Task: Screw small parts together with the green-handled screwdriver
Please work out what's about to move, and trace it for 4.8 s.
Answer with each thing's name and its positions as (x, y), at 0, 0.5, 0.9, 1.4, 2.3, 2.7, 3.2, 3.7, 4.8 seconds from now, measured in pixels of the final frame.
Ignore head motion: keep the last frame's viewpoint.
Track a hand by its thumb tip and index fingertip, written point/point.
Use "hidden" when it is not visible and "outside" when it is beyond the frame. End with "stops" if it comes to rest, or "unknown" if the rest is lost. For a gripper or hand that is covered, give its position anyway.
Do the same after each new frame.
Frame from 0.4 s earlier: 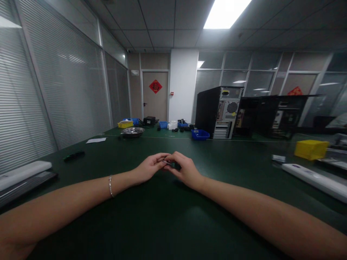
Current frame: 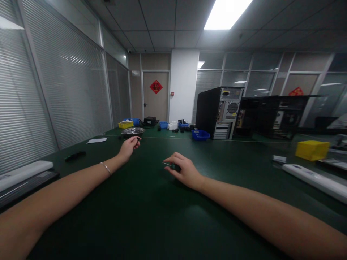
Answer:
small black part with circuit board: (138, 139) (130, 140) (124, 140) (154, 153) (162, 159) (164, 159) (163, 159) (163, 161) (160, 160)
right hand: (169, 170)/(164, 163) (169, 171)/(165, 168) (169, 172)/(166, 170) (169, 168)/(165, 162) (168, 167)/(164, 161) (167, 165)/(163, 159) (167, 165)/(163, 160) (168, 167)/(164, 159) (171, 165)/(169, 158)

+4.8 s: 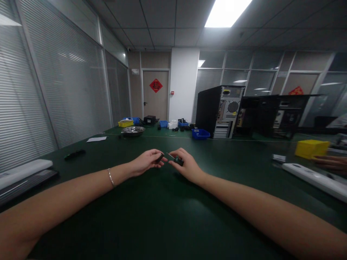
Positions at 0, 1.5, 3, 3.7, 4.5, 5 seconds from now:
small black part with circuit board: (160, 158) (161, 161) (164, 166) hidden hidden hidden
small black part with circuit board: hidden hidden hidden (162, 169) (159, 162) (165, 161)
left hand: (162, 154)/(164, 155) (162, 164)/(166, 161) (163, 171)/(171, 165) (164, 177)/(169, 168) (162, 171)/(161, 158) (168, 173)/(167, 159)

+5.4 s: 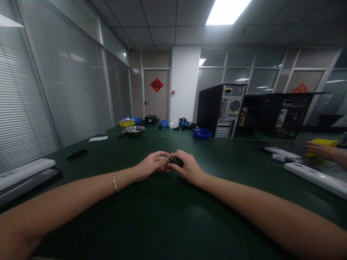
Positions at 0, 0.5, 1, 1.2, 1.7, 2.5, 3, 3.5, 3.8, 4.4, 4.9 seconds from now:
small black part with circuit board: (166, 160) (152, 145) (112, 136) (135, 143) (163, 157) (164, 158) (164, 159) (163, 159) (161, 156) (157, 155) (160, 157)
left hand: (169, 162)/(171, 157) (152, 144)/(155, 144) (114, 137)/(116, 137) (138, 141)/(140, 140) (162, 160)/(166, 156) (163, 160)/(167, 157) (163, 161)/(167, 157) (162, 161)/(166, 157) (161, 158)/(162, 153) (162, 158)/(162, 155) (160, 161)/(164, 153)
right hand: (170, 166)/(168, 159) (171, 168)/(167, 156) (173, 169)/(168, 161) (174, 163)/(171, 157) (174, 165)/(168, 157) (173, 165)/(166, 157) (173, 166)/(166, 157) (172, 166)/(165, 157) (171, 167)/(164, 160) (171, 172)/(161, 162) (172, 166)/(165, 158)

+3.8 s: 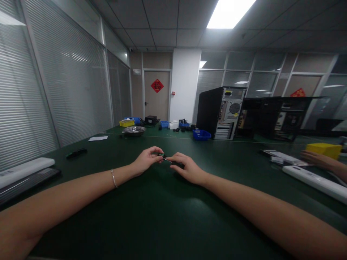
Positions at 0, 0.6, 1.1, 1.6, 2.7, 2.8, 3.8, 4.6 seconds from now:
green-handled screwdriver: (175, 163) (174, 166) (176, 163) (177, 163) (181, 159) (182, 158) (178, 169) (178, 162)
small black part with circuit board: (163, 156) (160, 155) (163, 157) (164, 159) (165, 167) hidden hidden hidden
left hand: (163, 158)/(164, 153) (164, 158)/(164, 155) (162, 161)/(166, 154) (164, 162)/(168, 156) (168, 163)/(172, 168) (171, 171)/(174, 178) (168, 177)/(169, 168) (170, 174)/(174, 161)
right hand: (173, 167)/(166, 160) (173, 172)/(163, 162) (174, 166)/(167, 159) (174, 165)/(167, 158) (178, 160)/(173, 157) (179, 158)/(174, 156) (177, 179)/(170, 174) (172, 167)/(170, 160)

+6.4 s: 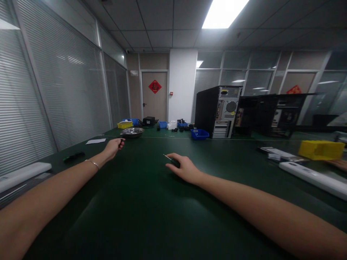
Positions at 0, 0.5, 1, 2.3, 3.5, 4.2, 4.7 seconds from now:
small black part with circuit board: (120, 143) (158, 160) (157, 161) (157, 159) (158, 160) (157, 156) (158, 159)
left hand: (123, 140)/(127, 140) (158, 163)/(163, 159) (157, 163)/(162, 160) (156, 161)/(161, 158) stops

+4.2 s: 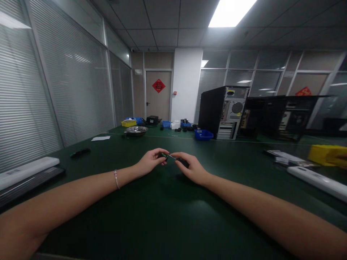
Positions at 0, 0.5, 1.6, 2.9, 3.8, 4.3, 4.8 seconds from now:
small black part with circuit board: (165, 156) (167, 159) (165, 168) hidden hidden hidden hidden
small black part with circuit board: hidden hidden hidden (168, 162) (169, 159) (125, 138) (159, 151)
left hand: (167, 160)/(170, 154) (166, 162)/(168, 156) (169, 170)/(170, 175) (170, 172)/(171, 159) (171, 157)/(173, 154) (127, 136)/(130, 137) (163, 155)/(166, 147)

